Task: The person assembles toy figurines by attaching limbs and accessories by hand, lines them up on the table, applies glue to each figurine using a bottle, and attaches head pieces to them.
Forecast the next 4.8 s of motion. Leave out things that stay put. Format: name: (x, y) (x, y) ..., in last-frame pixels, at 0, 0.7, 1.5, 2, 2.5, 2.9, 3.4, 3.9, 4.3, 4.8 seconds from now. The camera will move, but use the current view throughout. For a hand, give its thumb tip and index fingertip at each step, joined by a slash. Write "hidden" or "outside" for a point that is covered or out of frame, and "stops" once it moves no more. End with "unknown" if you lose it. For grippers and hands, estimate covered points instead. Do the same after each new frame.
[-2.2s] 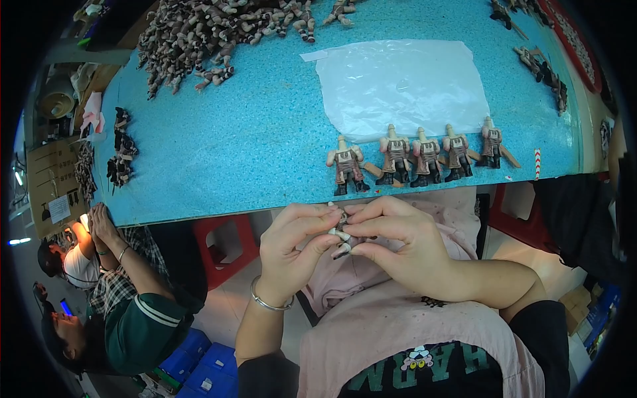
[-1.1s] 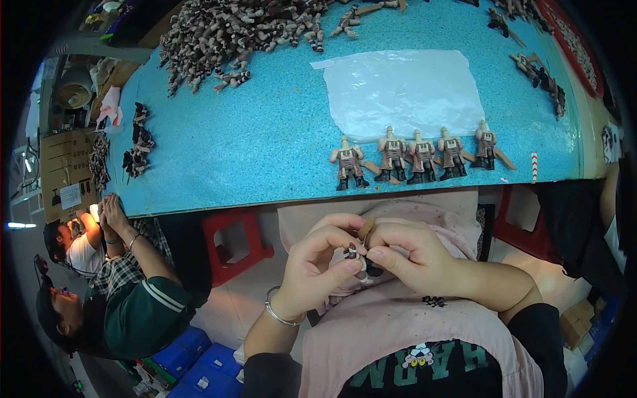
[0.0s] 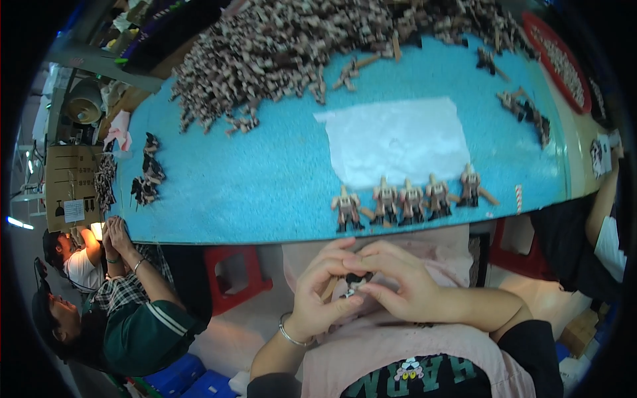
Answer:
headless toy figurine with sword: (353, 282) (297, 249) (298, 249) (180, 179) (165, 172) stops
headless toy figurine with sword: (346, 209) (346, 209) (346, 209) (346, 209) (349, 213) (326, 247) (326, 249) (328, 248) (321, 249) (329, 273)
toy figurine arm piece: hidden hidden (410, 135) (430, 135) (414, 182) (347, 250) (340, 258) (340, 258) (330, 252) hidden
left hand: (364, 300)/(358, 274) (317, 271)/(305, 244) (301, 271)/(300, 245) (193, 185)/(177, 169) (351, 239)/(346, 192) (335, 268)/(319, 225) (343, 276)/(327, 237) (329, 260)/(326, 242) (313, 255)/(310, 241) (315, 272)/(323, 259)
right hand: (365, 288)/(348, 263) (360, 78)/(340, 75) (406, 140)/(401, 132) (432, 136)/(420, 136) (425, 176)/(403, 174) (364, 258)/(351, 238) (349, 266)/(339, 248) (348, 270)/(339, 252) (346, 261)/(341, 234) (354, 271)/(357, 292)

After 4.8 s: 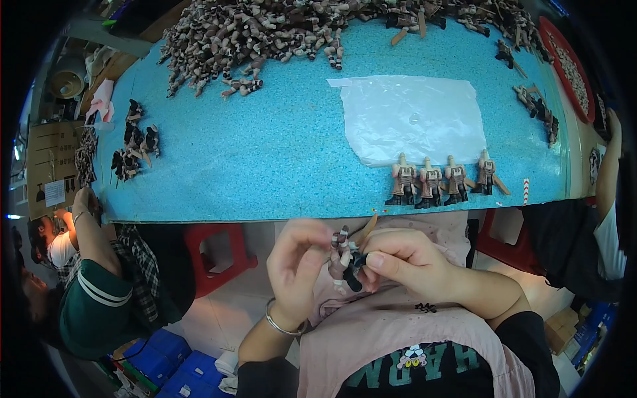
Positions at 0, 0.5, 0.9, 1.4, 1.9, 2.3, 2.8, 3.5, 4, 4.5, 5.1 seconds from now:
headless toy figurine with sword: (348, 259) (357, 265) (350, 259) (355, 257) (350, 235) (341, 233) (346, 243) (347, 240) (204, 162) (161, 158) (161, 158)
headless toy figurine with sword: (402, 179) (402, 179) (402, 179) (402, 179) (402, 179) (402, 179) (402, 179) (402, 179) (402, 179) (408, 188) (360, 229)
toy figurine arm piece: hidden hidden hidden hidden hidden hidden (370, 43) (439, 107) (462, 126) (459, 153) (367, 240)
left hand: (327, 256)/(333, 241) (358, 270)/(357, 248) (349, 281)/(350, 230) (352, 284)/(355, 245) (348, 261)/(346, 227) (340, 259)/(344, 224) (345, 274)/(351, 228) (342, 264)/(343, 226) (222, 174)/(206, 152) (394, 207)/(407, 156) (364, 258)/(351, 205)
right hand: (372, 255)/(372, 278) (368, 260)/(371, 273) (358, 276)/(356, 239) (360, 269)/(351, 225) (404, 81)/(390, 69) (328, 47)/(349, 38) (371, 50)/(377, 40) (433, 115)/(431, 104) (461, 118)/(445, 114) (474, 150)/(453, 141) (386, 248)/(371, 227)

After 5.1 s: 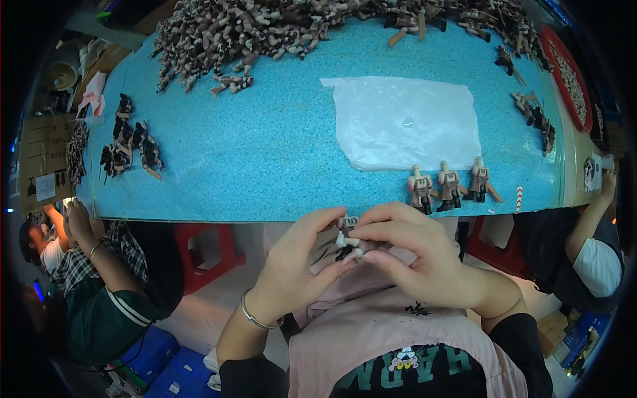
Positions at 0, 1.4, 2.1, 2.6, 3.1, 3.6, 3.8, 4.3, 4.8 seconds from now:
headless toy figurine with sword: (347, 235) (338, 236) (352, 270) (351, 258) (350, 269) (344, 253) (329, 246) (323, 241) (320, 244)
toy figurine arm piece: (354, 246) (344, 233) hidden hidden hidden hidden hidden hidden hidden
toy figurine arm piece: hidden hidden hidden hidden hidden hidden hidden (352, 11) (382, 41)
left hand: (351, 262)/(339, 209) (322, 243)/(315, 221) (337, 267)/(342, 249) (354, 280)/(327, 227) (357, 298)/(357, 256) (352, 286)/(346, 247) (335, 278)/(329, 241) (331, 270)/(327, 234) (330, 270)/(326, 237)
right hand: (374, 254)/(359, 233) (367, 245)/(372, 213) (369, 271)/(377, 282) (357, 276)/(363, 253) (362, 279)/(347, 239) (380, 238)/(362, 204) (427, 80)/(413, 62) (358, 20)/(347, 12) (387, 41)/(380, 35)

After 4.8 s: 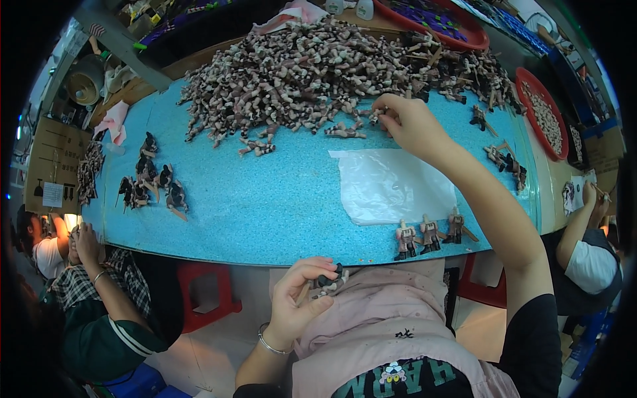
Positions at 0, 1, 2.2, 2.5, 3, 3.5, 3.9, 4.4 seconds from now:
headless toy figurine with sword: (328, 281) (335, 284) (148, 170) stops
headless toy figurine with sword: (405, 239) (405, 239) (405, 239) (408, 240) (368, 271) (367, 269) (367, 273) (359, 264)
toy figurine arm piece: (377, 115) (410, 179) (436, 201) (439, 213) (375, 276) (368, 281) (370, 282) (356, 261)
left hand: (335, 303)/(332, 277) (343, 306)/(338, 279) (262, 217)/(254, 186) (391, 263)/(404, 223) (362, 295)/(353, 253) (365, 295)/(357, 253) (355, 284)/(357, 266) (342, 276)/(336, 260)
right hand: (381, 115)/(376, 110) (407, 183)/(408, 174) (444, 198)/(428, 189) (451, 211)/(435, 200) (389, 283)/(380, 267) (377, 290)/(369, 273) (375, 291)/(370, 277) (382, 276)/(381, 257)

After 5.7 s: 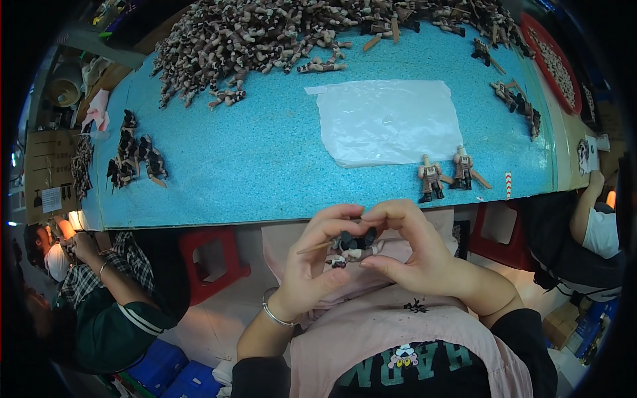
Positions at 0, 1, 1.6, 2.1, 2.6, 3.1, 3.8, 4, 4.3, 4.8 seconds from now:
headless toy figurine with sword: (352, 246) (335, 232) (306, 231) (296, 226) (311, 224) (145, 194) (147, 184) stops
headless toy figurine with sword: (430, 178) (430, 178) (430, 178) (430, 178) (430, 178) (430, 178) (430, 178) (425, 181) (371, 198) (367, 210)
toy figurine arm piece: (321, 67) (321, 67) (332, 48) (450, 104) (400, 113) (440, 126) (460, 137) (459, 146) (422, 175) (372, 223)
left hand: (348, 270)/(347, 222) (344, 265)/(339, 227) (321, 257)/(314, 221) (307, 259)/(300, 222) (310, 257)/(304, 218) (155, 195)/(150, 186) (415, 215)/(425, 167) (412, 205)/(424, 159) (368, 226)/(357, 175) (369, 240)/(360, 188)
right hand: (366, 267)/(364, 222) (381, 173)/(370, 152) (349, 56)/(348, 55) (440, 115)/(447, 102) (404, 115)/(399, 108) (441, 132)/(434, 124) (469, 134)/(446, 125) (467, 150)/(450, 135) (427, 187)/(416, 172) (383, 233)/(371, 215)

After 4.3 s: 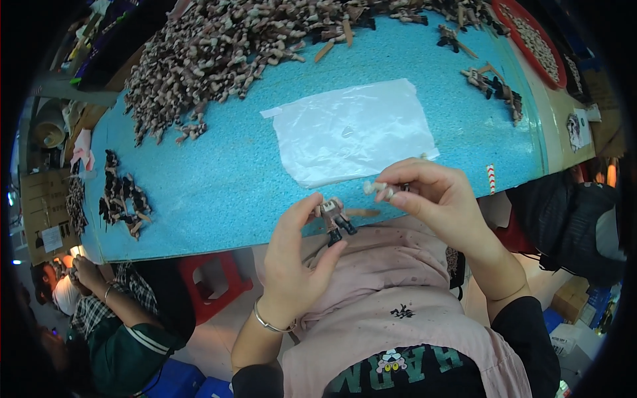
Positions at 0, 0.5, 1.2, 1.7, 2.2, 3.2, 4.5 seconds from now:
headless toy figurine with sword: (334, 218) (333, 229) (337, 235) (330, 238) (340, 259) (328, 262) (309, 258)
toy figurine arm piece: (383, 189) (336, 243) (342, 238) (332, 233) hidden hidden hidden
left hand: (339, 242)/(319, 196) (343, 255)/(325, 208) (329, 240)/(326, 222) (316, 252)/(307, 242) (339, 260)/(336, 245) (345, 288)/(341, 252) (318, 279)/(317, 253)
right hand: (393, 199)/(379, 184) (354, 249)/(338, 234) (349, 249)/(341, 232) (354, 240)/(352, 251) (349, 256)/(361, 263) (344, 271)/(319, 241) (397, 103)/(395, 97)

